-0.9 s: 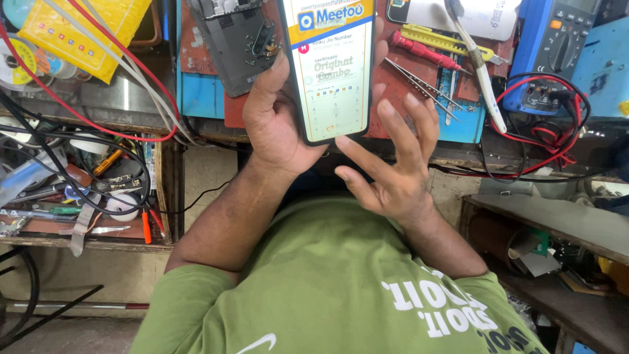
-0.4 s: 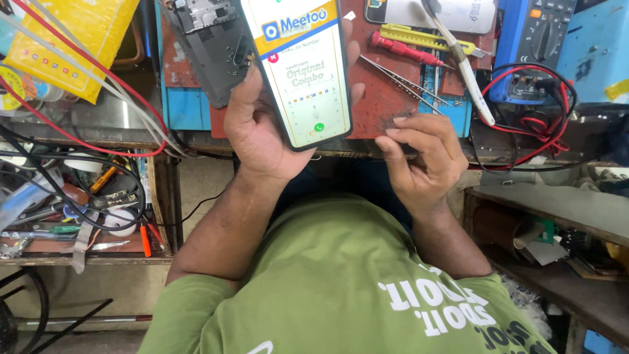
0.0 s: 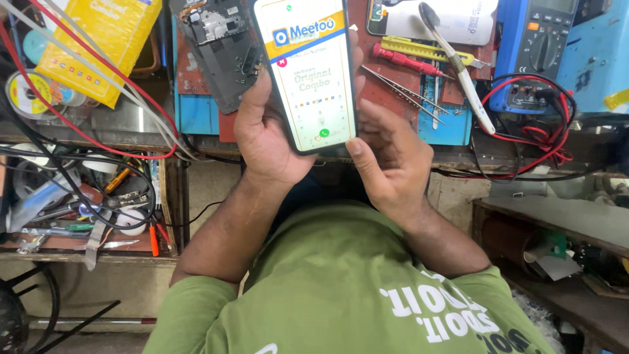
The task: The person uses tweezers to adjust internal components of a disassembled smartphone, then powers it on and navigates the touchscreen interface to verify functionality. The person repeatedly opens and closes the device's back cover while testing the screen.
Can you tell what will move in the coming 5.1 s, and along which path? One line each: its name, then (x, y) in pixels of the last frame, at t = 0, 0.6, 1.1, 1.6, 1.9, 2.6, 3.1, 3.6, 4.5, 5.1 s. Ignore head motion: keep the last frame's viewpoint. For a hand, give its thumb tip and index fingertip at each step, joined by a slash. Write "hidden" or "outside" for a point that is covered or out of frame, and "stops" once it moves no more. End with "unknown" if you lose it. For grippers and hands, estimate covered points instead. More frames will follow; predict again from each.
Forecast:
blue-edged smartphone with open back: (307, 71) (320, 89) (268, 81) (257, 107) (264, 113) (284, 119) (289, 117) (288, 131) (293, 125) (293, 125)
left hand: (260, 74)/(319, 42) (227, 70)/(308, 55) (249, 105)/(239, 36) (270, 145)/(234, 93) (278, 150)/(238, 93) (299, 147)/(263, 91) (312, 141)/(267, 95) (317, 155)/(278, 118) (318, 152)/(279, 108) (318, 149)/(277, 107)
right hand: (353, 141)/(365, 104) (397, 84)/(390, 74) (404, 30)/(406, 12) (325, 44)/(324, 18) (321, 34)/(328, 29) (380, 96)/(404, 67) (387, 135)/(398, 115) (362, 159)/(363, 133) (369, 151)/(359, 128) (365, 152)/(361, 124)

